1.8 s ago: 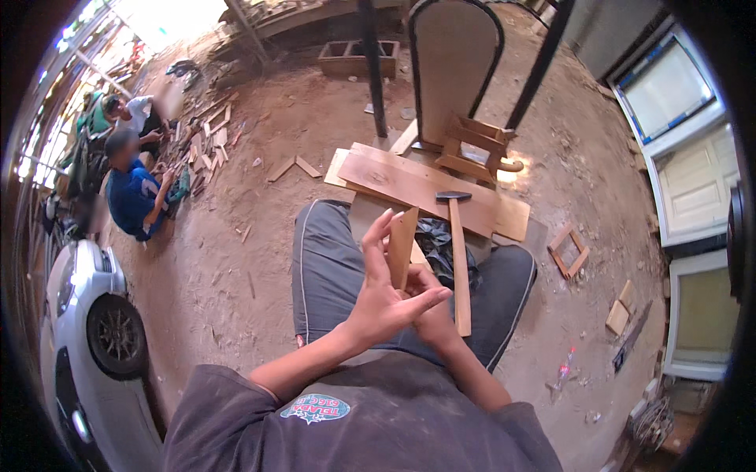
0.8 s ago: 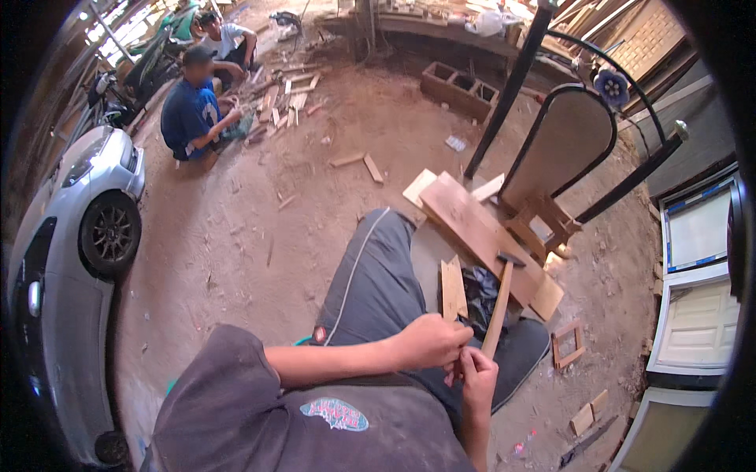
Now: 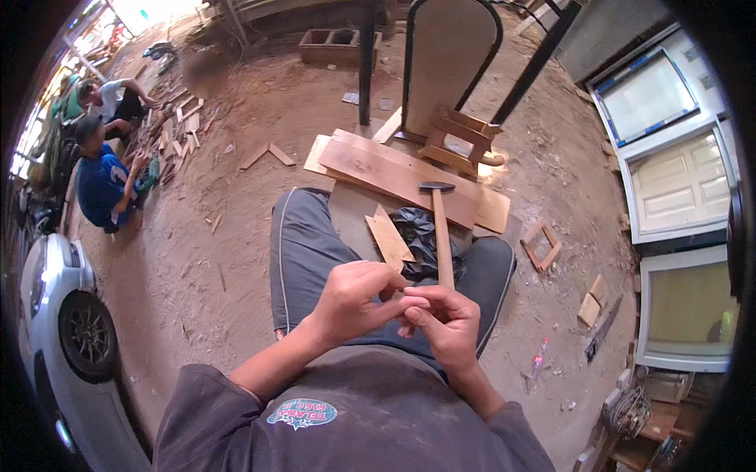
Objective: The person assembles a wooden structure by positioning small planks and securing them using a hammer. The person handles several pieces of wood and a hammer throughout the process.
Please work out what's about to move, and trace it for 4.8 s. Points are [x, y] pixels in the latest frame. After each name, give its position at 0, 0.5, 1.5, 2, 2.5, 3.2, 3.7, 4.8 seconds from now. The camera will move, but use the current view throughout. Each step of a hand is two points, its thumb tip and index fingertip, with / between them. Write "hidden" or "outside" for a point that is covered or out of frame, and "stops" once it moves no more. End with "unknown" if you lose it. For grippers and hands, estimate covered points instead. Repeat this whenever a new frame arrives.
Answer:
wooden-handled hammer: [442, 236] [442, 236] [442, 236] [442, 236] [442, 236] [442, 236] [451, 242] [468, 265]
short mitred wooden slat: [385, 242] [385, 242] [396, 234] [401, 225] [411, 217] [401, 220] [395, 226] [393, 221]
short mitred wooden slat: [396, 235] [396, 235] hidden hidden [395, 235] [402, 229] [408, 224] [389, 229]
left hand: [414, 300]/[398, 290] [410, 305]/[397, 296] [397, 219]/[382, 228] [400, 210]/[391, 219] [398, 194]/[416, 208] [404, 205]/[412, 210] [403, 199]/[406, 201] [376, 183]/[394, 187]
right hand: [409, 310]/[406, 290] [407, 311]/[407, 298] [400, 257]/[415, 244] [403, 251]/[415, 243] [404, 240]/[412, 229] [397, 241]/[414, 217] [435, 251]/[448, 246] [475, 274]/[468, 266]

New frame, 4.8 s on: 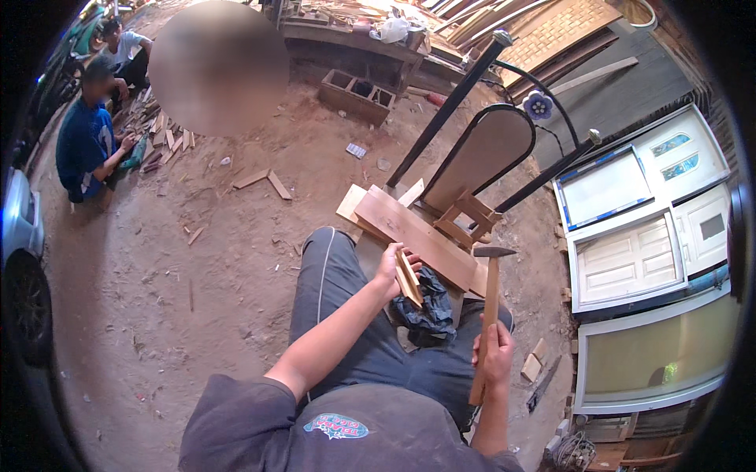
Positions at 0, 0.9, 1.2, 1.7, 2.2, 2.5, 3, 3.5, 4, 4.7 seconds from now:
wooden-handled hammer: [489, 316] [449, 250] stops
short mitred wooden slat: [410, 277] [401, 283] [405, 283] [419, 284] [436, 271] [429, 280] [421, 290] [422, 289] [447, 259] [443, 265]
short mitred wooden slat: [404, 283] [394, 290] [396, 290] [405, 275] [409, 272] [410, 271] [410, 272] [407, 271] [400, 257] [395, 283]
left hand: [399, 242]/[411, 248] [401, 255]/[406, 261] [407, 262]/[409, 267] [425, 271]/[417, 266] [432, 291]/[415, 266] [430, 303]/[415, 269] [428, 306]/[417, 271] [424, 300]/[414, 269] [399, 251]/[404, 256] [403, 254]/[405, 263]
right hand: [491, 323]/[482, 318] [450, 263]/[455, 252] [441, 271]/[448, 261] [417, 299]/[418, 290] [440, 275]/[437, 286] [440, 277]/[438, 299] [430, 289]/[430, 300] [423, 303]/[437, 297] [447, 265]/[442, 268] [445, 268]/[443, 265]

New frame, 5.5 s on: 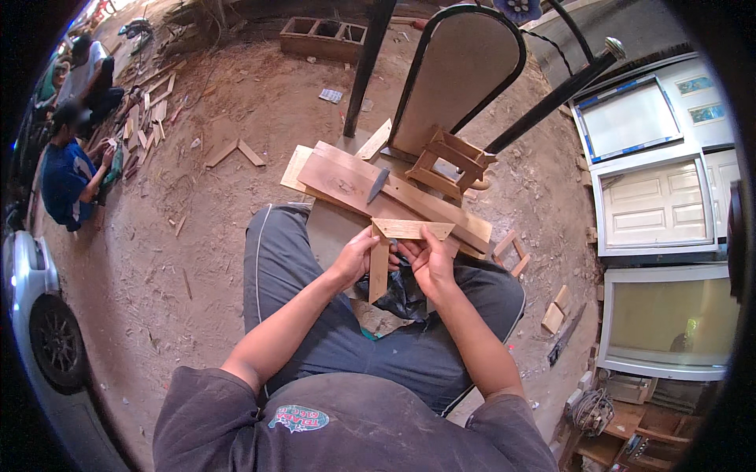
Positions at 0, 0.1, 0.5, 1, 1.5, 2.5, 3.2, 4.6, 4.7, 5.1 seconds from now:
short mitred wooden slat: [413, 229] [416, 225] [412, 223] [409, 223] [408, 223] [405, 225] [404, 224] [400, 225] stops
left hand: [378, 232]/[391, 228] [379, 231]/[389, 227] [376, 225]/[384, 219] [374, 222]/[383, 216] [378, 225]/[383, 211] [378, 226]/[383, 213] [376, 225]/[384, 212] [371, 222]/[379, 213] stops
right hand: [425, 226]/[417, 223] [426, 226]/[417, 223] [421, 225]/[412, 223] [420, 224]/[407, 225] [418, 224]/[404, 225] [414, 225]/[400, 224] [415, 225]/[403, 224] [411, 226]/[399, 227] [414, 224]/[403, 225] [411, 224]/[406, 226]

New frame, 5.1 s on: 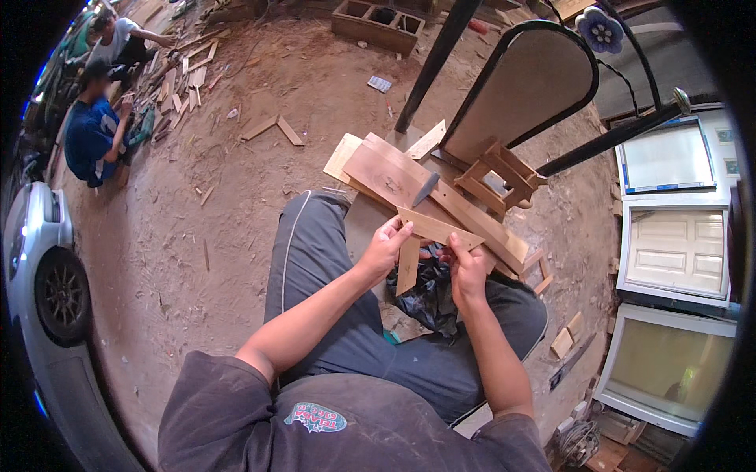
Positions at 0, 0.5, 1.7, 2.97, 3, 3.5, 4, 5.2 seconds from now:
short mitred wooden slat: [439, 230] [435, 230] [439, 246] [434, 260] [436, 263] [445, 280] [491, 276] [530, 251]
short mitred wooden slat: [408, 261] [403, 259] [405, 257] [419, 256] [421, 258] [429, 275] [462, 278] [497, 241]
left hand: [411, 222]/[420, 218] [410, 221]/[416, 216] [428, 242]/[434, 231] [429, 270]/[428, 257] [429, 272]/[428, 260] [436, 286]/[435, 275] [441, 298]/[443, 276] [437, 292]/[436, 288]
right hand: [454, 235]/[448, 236] [449, 236]/[443, 235] [451, 243]/[464, 225] [430, 268]/[441, 257] [431, 271]/[442, 261] [436, 284]/[446, 271] [477, 272]/[487, 268] [521, 249]/[526, 245]

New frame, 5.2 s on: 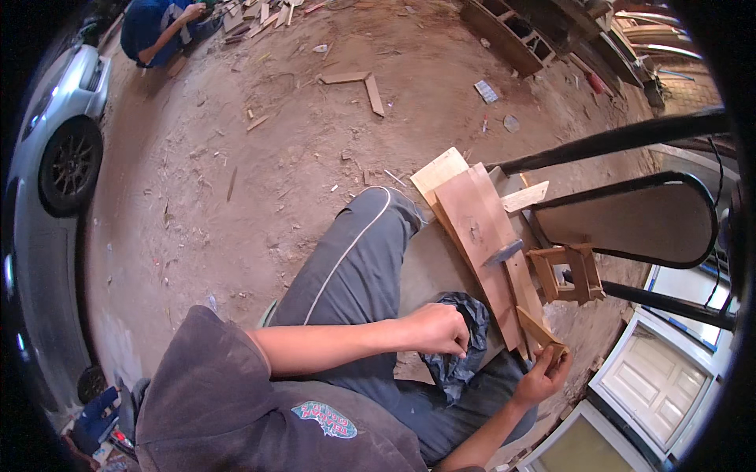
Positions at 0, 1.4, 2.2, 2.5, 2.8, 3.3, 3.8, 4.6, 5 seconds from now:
short mitred wooden slat: [556, 354] [561, 350] [541, 346] [538, 343] [537, 344] [537, 341] [494, 352] [501, 335] [524, 339]
left hand: [462, 355]/[461, 348] [487, 334]/[462, 332] [439, 311]/[439, 316] [437, 303]/[435, 309] [440, 305]/[433, 312] [462, 297]/[446, 307] [454, 340]/[470, 322] [471, 326]/[459, 319] [476, 303]/[467, 290]
right hand: [551, 348]/[555, 345] [556, 339]/[560, 337] [536, 338]/[548, 334] [536, 338]/[549, 334] [533, 339]/[547, 335] [533, 338]/[545, 335] [484, 360]/[492, 346] [483, 356]/[501, 324] [497, 357]/[509, 338]

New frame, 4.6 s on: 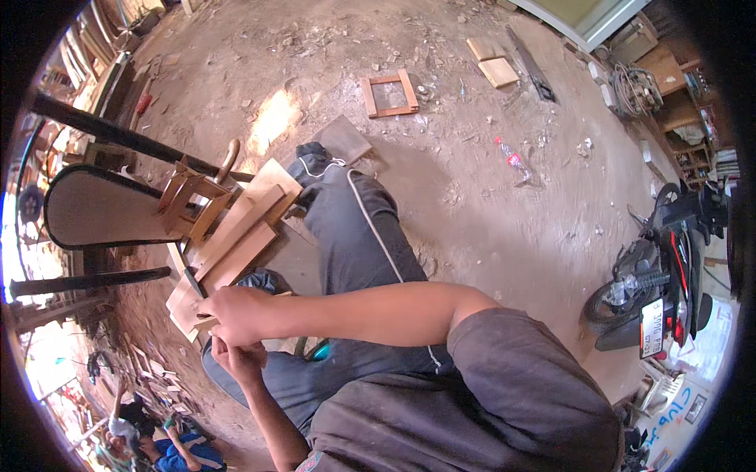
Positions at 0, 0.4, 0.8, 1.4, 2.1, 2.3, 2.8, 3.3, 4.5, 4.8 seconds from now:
short mitred wooden slat: [206, 321] [186, 320] [193, 327] [224, 329] [250, 275] [234, 280] [231, 274] stops
short mitred wooden slat: hidden hidden hidden hidden [254, 305] [239, 302] [230, 302] [239, 301] [251, 309] [251, 307]
left hand: [223, 329]/[232, 328] [201, 338]/[208, 333] [212, 339]/[217, 333] [231, 334]/[243, 337] [236, 288]/[253, 288] [225, 291]/[242, 291] [218, 290]/[235, 295] [221, 286]/[240, 288] [213, 293]/[238, 285] [214, 291]/[240, 283]
right hand: [221, 335]/[207, 314] [206, 338]/[201, 319] [211, 343]/[210, 323] [232, 330]/[248, 314] [257, 279]/[267, 267] [243, 281]/[251, 264] [248, 283]/[247, 261] [249, 286]/[231, 264] stops

